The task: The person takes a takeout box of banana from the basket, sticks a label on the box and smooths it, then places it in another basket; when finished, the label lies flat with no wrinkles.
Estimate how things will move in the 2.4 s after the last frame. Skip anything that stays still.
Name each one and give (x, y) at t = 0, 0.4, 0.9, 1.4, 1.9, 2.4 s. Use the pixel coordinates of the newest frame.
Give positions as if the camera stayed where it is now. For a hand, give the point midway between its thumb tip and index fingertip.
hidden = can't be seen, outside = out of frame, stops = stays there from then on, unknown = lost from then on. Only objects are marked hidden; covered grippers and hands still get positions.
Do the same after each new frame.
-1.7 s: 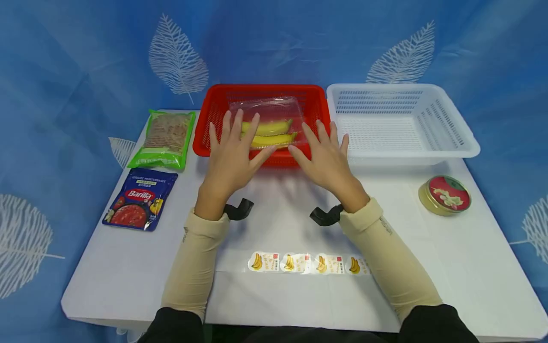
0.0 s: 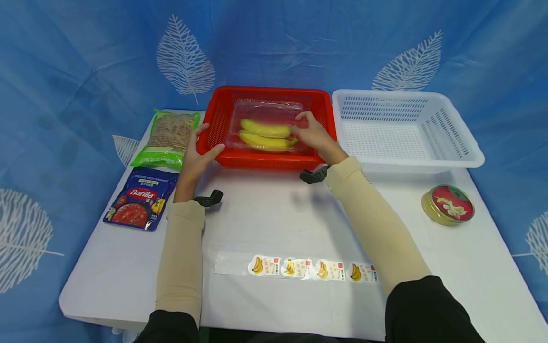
clear plastic box of bananas: (267, 125) (267, 125) (269, 124) (272, 112) (287, 120) (304, 156)
right hand: (295, 123) (294, 124) (297, 118) (308, 110) (334, 120) (355, 161)

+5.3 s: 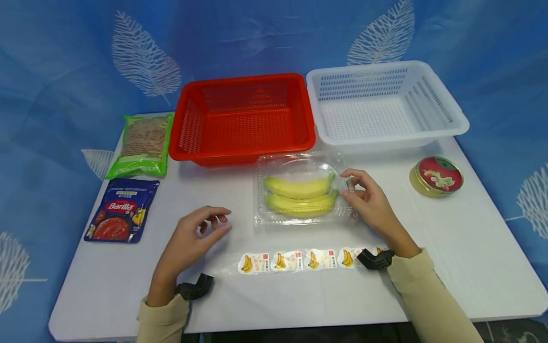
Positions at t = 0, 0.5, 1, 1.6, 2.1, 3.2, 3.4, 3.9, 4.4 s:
left hand: (230, 221) (258, 262) (259, 268) (260, 266) (261, 265) (260, 265) (258, 266) (256, 268) (258, 264)

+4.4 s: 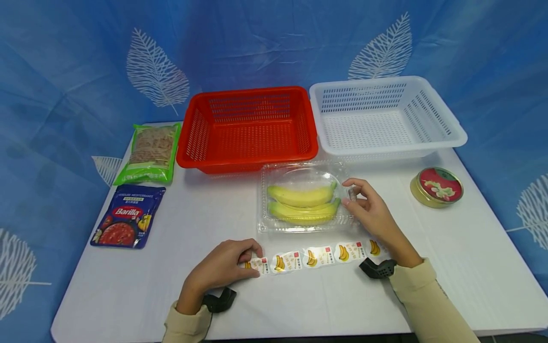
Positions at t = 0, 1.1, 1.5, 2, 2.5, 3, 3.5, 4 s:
banana label sticker: (254, 267) (256, 278) (257, 279) (267, 248) (294, 207) (306, 194) (306, 186) (306, 189)
left hand: (261, 270) (255, 276) (256, 279) (266, 248) (292, 207) (308, 192) (310, 181) (309, 184)

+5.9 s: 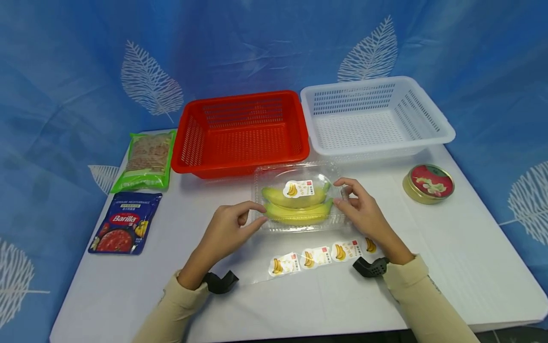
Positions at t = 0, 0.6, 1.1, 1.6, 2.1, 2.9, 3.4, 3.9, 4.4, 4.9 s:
clear plastic box of bananas: (299, 197) (298, 197) (298, 197) (300, 198) (299, 198) (299, 199) (302, 208) (304, 189) (314, 175) (314, 143)
banana label sticker: (299, 189) (299, 189) (299, 189) (299, 189) (299, 189) (297, 191) (302, 199) (303, 181) (314, 167) (313, 132)
left hand: (268, 217) (259, 199) (263, 203) (264, 204) (263, 207) (263, 207) (264, 213) (261, 196) (270, 179) (273, 145)
right hand: (337, 192) (338, 192) (337, 192) (359, 171) (394, 143) stops

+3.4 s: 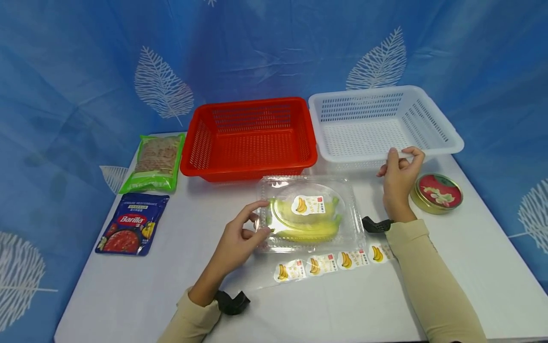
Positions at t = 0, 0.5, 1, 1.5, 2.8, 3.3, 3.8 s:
clear plastic box of bananas: (308, 213) (312, 195) (322, 181) (322, 149) (359, 111) (367, 122) (371, 128)
banana label sticker: (308, 205) (311, 186) (321, 173) (321, 139) (361, 98) (370, 109) (373, 117)
left hand: (270, 217) (268, 200) (278, 184) (281, 150) (333, 103) (348, 111) (355, 117)

